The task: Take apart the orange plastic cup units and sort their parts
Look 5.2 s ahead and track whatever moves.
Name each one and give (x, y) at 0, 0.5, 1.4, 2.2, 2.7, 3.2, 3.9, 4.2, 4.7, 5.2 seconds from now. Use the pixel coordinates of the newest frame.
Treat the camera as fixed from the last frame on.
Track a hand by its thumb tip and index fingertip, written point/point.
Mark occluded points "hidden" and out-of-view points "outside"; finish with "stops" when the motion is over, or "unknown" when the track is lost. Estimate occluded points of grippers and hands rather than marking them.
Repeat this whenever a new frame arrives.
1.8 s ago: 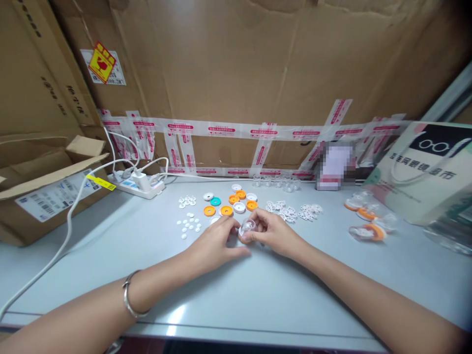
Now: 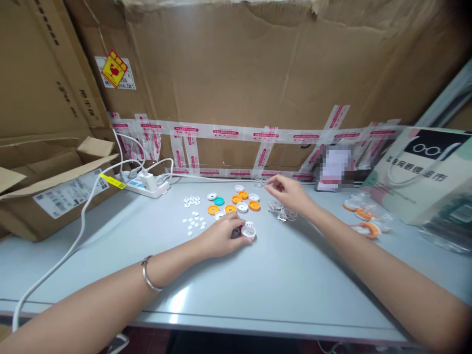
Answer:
small white perforated disc: hidden (254, 229) (274, 200) (268, 202) (264, 204) (264, 208) (256, 209) (254, 215) (261, 219) (258, 227)
left hand: (253, 242)/(248, 236) (254, 245)/(252, 241) (226, 220)/(226, 214) (225, 209)/(227, 208) (250, 215)/(253, 196) (256, 216)/(270, 206) (253, 213)/(257, 208) (252, 218)/(260, 211) (256, 223)/(261, 216) (253, 233)/(259, 228)
right hand: (267, 190)/(268, 189) (249, 234)/(250, 233) (272, 199)/(266, 190) (266, 205)/(265, 200) (261, 209)/(262, 203) (263, 214)/(263, 209) (260, 212)/(253, 203) (259, 216)/(255, 212) (266, 217)/(260, 219) (260, 227)/(258, 230)

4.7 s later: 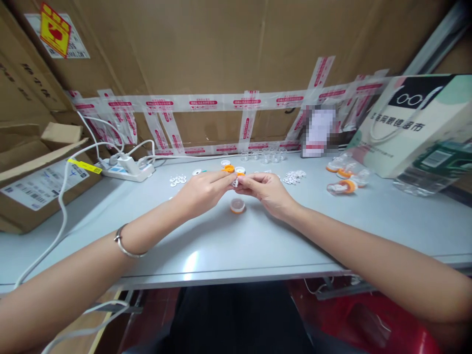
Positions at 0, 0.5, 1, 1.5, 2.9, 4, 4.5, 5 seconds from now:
small white perforated disc: (236, 182) (235, 191) (232, 191) (231, 188) (231, 184) (234, 201) (233, 195) (266, 185)
left hand: (231, 186)/(237, 180) (229, 196)/(235, 191) (229, 195)/(237, 190) (234, 198)/(236, 191) (231, 192)/(233, 184) (231, 203)/(238, 198) (232, 201)/(236, 193) (231, 197)/(235, 188)
right hand: (239, 179)/(235, 182) (236, 190)/(235, 194) (233, 187)/(233, 189) (232, 195)/(237, 190) (231, 186)/(231, 188) (232, 200)/(230, 201) (233, 193)/(233, 196) (267, 181)/(265, 182)

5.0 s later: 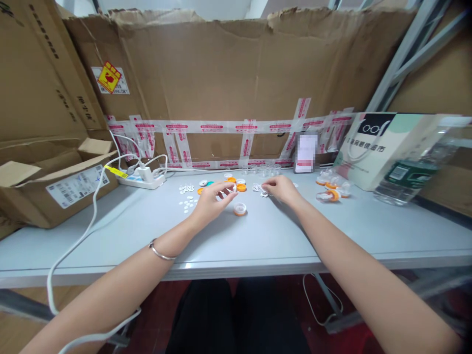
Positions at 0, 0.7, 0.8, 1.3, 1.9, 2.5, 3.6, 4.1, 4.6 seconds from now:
round white plastic cap: (240, 207) (240, 207) (240, 207) (240, 206) (239, 208) (245, 190) (241, 189) stops
left hand: (237, 193)/(240, 187) (240, 196)/(243, 191) (240, 197)/(242, 192) (243, 216)/(240, 203) (242, 213)/(238, 208) (239, 218)/(242, 211) (237, 210)/(237, 204) (239, 213)/(236, 213) (236, 213)/(232, 213)
right hand: (265, 187)/(263, 188) (247, 188)/(245, 189) (262, 180)/(261, 182) (288, 180)/(289, 178) (240, 212)/(239, 205) (245, 195)/(243, 188) (245, 206)/(244, 197) (237, 220)/(239, 211) (235, 218)/(238, 212)

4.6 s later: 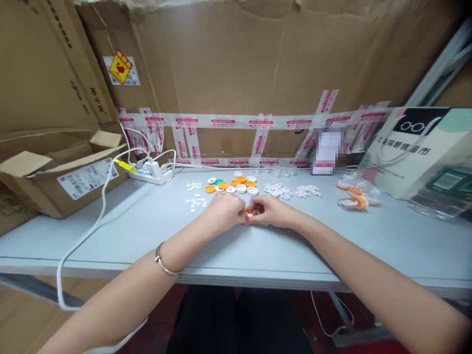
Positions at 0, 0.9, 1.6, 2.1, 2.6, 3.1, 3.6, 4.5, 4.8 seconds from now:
left hand: (246, 217)/(241, 217) (223, 197)/(218, 201) (246, 214)/(246, 215) (243, 211)/(242, 215) (240, 211)/(244, 217) (240, 212)/(244, 217) (238, 211)/(243, 216) (243, 201)/(243, 204) (238, 197)/(239, 201)
right hand: (245, 224)/(249, 216) (247, 227)/(247, 212) (246, 225)/(247, 215) (245, 219)/(246, 217) (245, 217)/(247, 217) (247, 219)/(249, 218) (247, 218)/(247, 215) (246, 197)/(246, 194) (243, 201)/(245, 199)

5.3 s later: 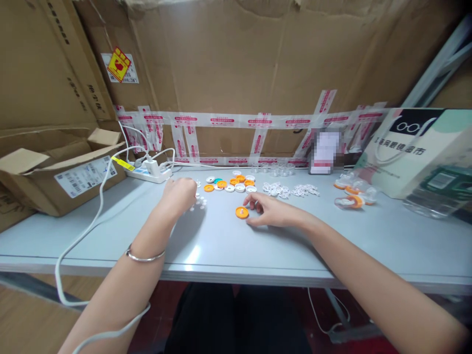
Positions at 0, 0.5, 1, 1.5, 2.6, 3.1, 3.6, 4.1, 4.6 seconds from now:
orange plastic base: (242, 212) (242, 213) (243, 213) (245, 213) (241, 212) (240, 209) (248, 189) (247, 189) (246, 195)
small white plastic plug: hidden hidden hidden hidden hidden hidden (239, 214) (241, 216) (221, 181)
left hand: (191, 196)/(193, 199) (237, 207)/(239, 206) (239, 210)/(234, 214) (239, 210)/(235, 214) (230, 186)/(231, 190) (166, 188)/(167, 190) (173, 189)/(172, 190) (243, 215)/(243, 216) (221, 181)/(221, 183)
right hand: (250, 223)/(245, 208) (245, 220)/(244, 211) (242, 218)/(247, 214) (245, 218)/(247, 213) (242, 218)/(245, 212) (240, 214)/(242, 207) (247, 194)/(249, 192) (247, 194)/(250, 191) (246, 200)/(249, 194)

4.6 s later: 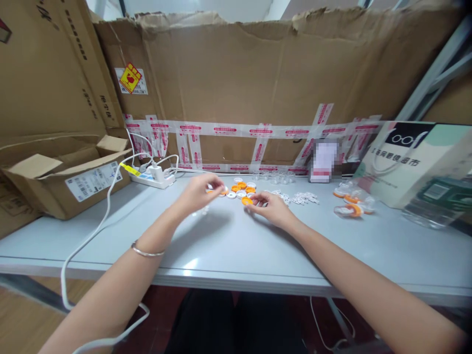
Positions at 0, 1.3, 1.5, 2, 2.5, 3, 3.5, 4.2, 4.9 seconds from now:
orange plastic base: (247, 202) (210, 190) stops
small white plastic plug: (223, 188) (192, 180) (191, 180) hidden hidden hidden hidden hidden hidden
assembled orange and clear cup unit: (348, 210) (348, 210) (348, 210) (348, 210) (348, 210) (348, 210) (347, 210) (254, 188) (242, 201)
left hand: (223, 189)/(223, 190) (192, 179)/(193, 181) (190, 180)/(192, 182) (189, 182)/(191, 184) (217, 189)/(225, 185) (223, 194)/(230, 191) (226, 187)/(225, 191) (256, 196)/(249, 184) (253, 202)/(254, 200)
right hand: (247, 207)/(250, 201) (209, 191)/(213, 187) (210, 192)/(214, 187) (240, 169)/(239, 170) (256, 185)/(253, 186) (268, 173)/(264, 174) (349, 212)/(339, 203) (252, 176)/(253, 174) (235, 196)/(244, 194)

